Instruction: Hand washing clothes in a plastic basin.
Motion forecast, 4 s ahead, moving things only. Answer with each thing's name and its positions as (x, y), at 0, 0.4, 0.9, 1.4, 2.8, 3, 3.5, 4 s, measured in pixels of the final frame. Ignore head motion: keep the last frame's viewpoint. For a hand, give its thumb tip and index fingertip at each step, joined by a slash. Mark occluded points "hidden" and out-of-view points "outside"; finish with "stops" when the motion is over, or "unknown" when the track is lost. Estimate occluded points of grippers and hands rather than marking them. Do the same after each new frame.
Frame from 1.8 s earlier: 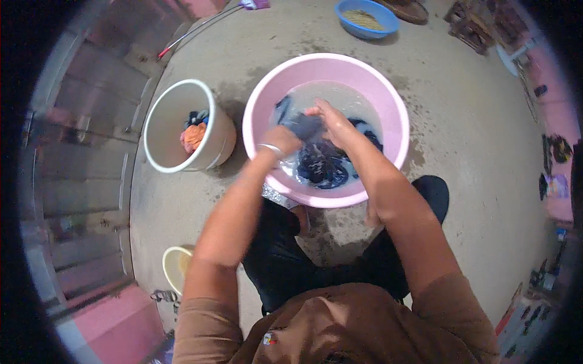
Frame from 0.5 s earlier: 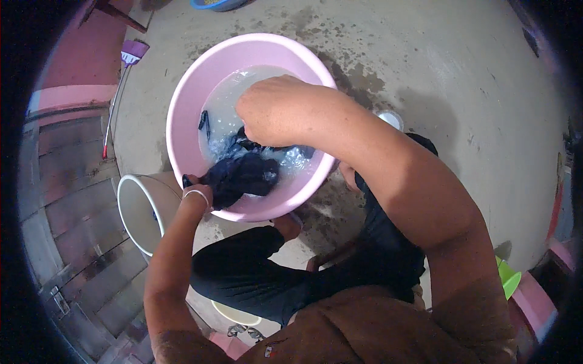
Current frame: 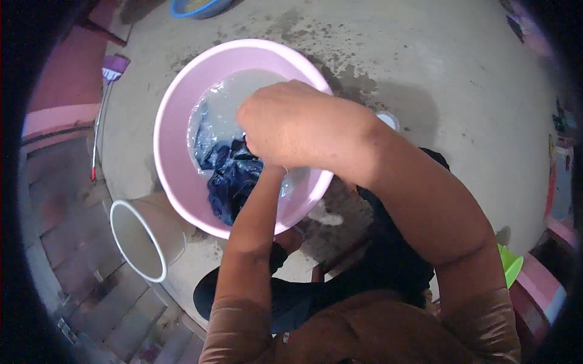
black shorts with red stripes: (242, 146) (244, 146) (137, 190) (162, 182) (261, 173) (253, 179) (83, 126) (118, 103)
left hand: (291, 147)/(282, 134) (222, 127)/(228, 123) (41, 157)/(58, 135) (66, 220)/(74, 217) (203, 226)/(203, 224) (200, 216)/(203, 211) unknown
right hand: (262, 140)/(268, 137) (270, 123)/(276, 120) (188, 171)/(154, 138) (198, 146)/(187, 125) (330, 108)/(335, 106) (323, 110)/(321, 106) unknown

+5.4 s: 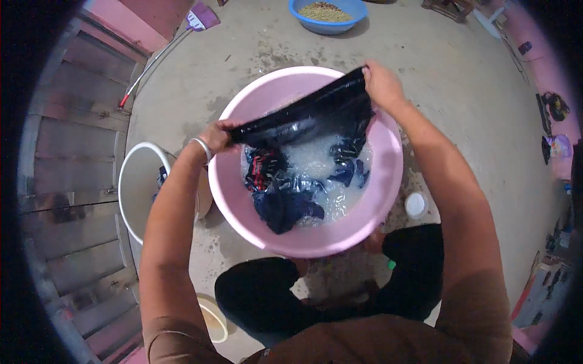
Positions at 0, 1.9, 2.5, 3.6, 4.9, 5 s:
black shorts with red stripes: (308, 123) (329, 214) (342, 206) (306, 212) (301, 195) (301, 194)
left hand: (224, 141)/(235, 131) (315, 205)/(319, 199) (344, 181)/(344, 171) (301, 189)/(300, 216) (342, 191)/(334, 182) (342, 188)/(334, 179)
right hand: (358, 68)/(361, 65) (443, 178)/(445, 173) (403, 179)/(399, 178) (301, 203)/(302, 186) (335, 180)/(342, 172) (336, 176)/(343, 169)

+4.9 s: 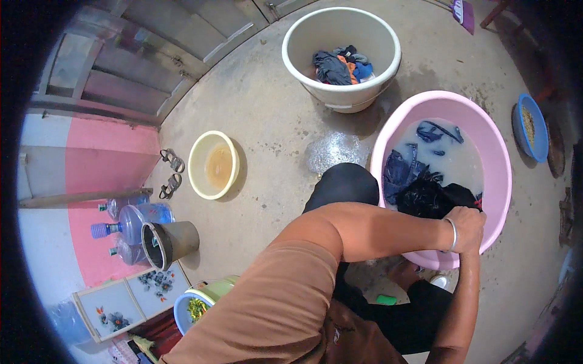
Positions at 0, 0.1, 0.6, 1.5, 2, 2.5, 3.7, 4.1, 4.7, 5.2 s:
black shorts with red stripes: (435, 199) (435, 199) (436, 196) (453, 200) (445, 210) (445, 212) (424, 209) stops
small folded banknote: hidden hidden hidden hidden (479, 218) (465, 221) hidden (468, 219) (475, 209) (458, 189)
left hand: (473, 234)/(473, 224) (477, 233)/(476, 222) (473, 226)/(467, 216) (462, 237)/(459, 226) (463, 201)/(456, 197) (462, 214)/(459, 212) (451, 182)/(444, 179) (457, 230)/(462, 218) (466, 215)/(467, 220) (452, 185)/(452, 183)
right hand: (453, 219)/(458, 220) (455, 218)/(459, 220) (455, 211)/(456, 208) (450, 226)/(455, 210) (476, 223)/(472, 226) (472, 224)/(476, 222) (464, 231)/(463, 236) (466, 221)/(465, 221) (468, 222)/(473, 224) (454, 211)/(463, 209)

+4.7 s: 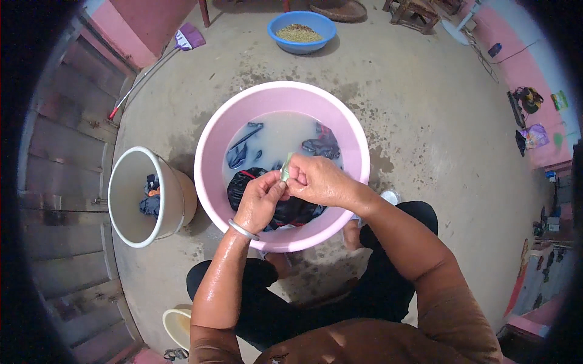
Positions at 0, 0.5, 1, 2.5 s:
small folded banknote: (285, 169) (260, 179) hidden (331, 252)
left hand: (284, 183)/(294, 180) (257, 182)/(261, 176) (330, 205)/(331, 190) (330, 260)/(327, 248)
right hand: (291, 183)/(300, 176) (272, 196)/(280, 182) (339, 212)/(332, 209) (335, 255)/(331, 253)

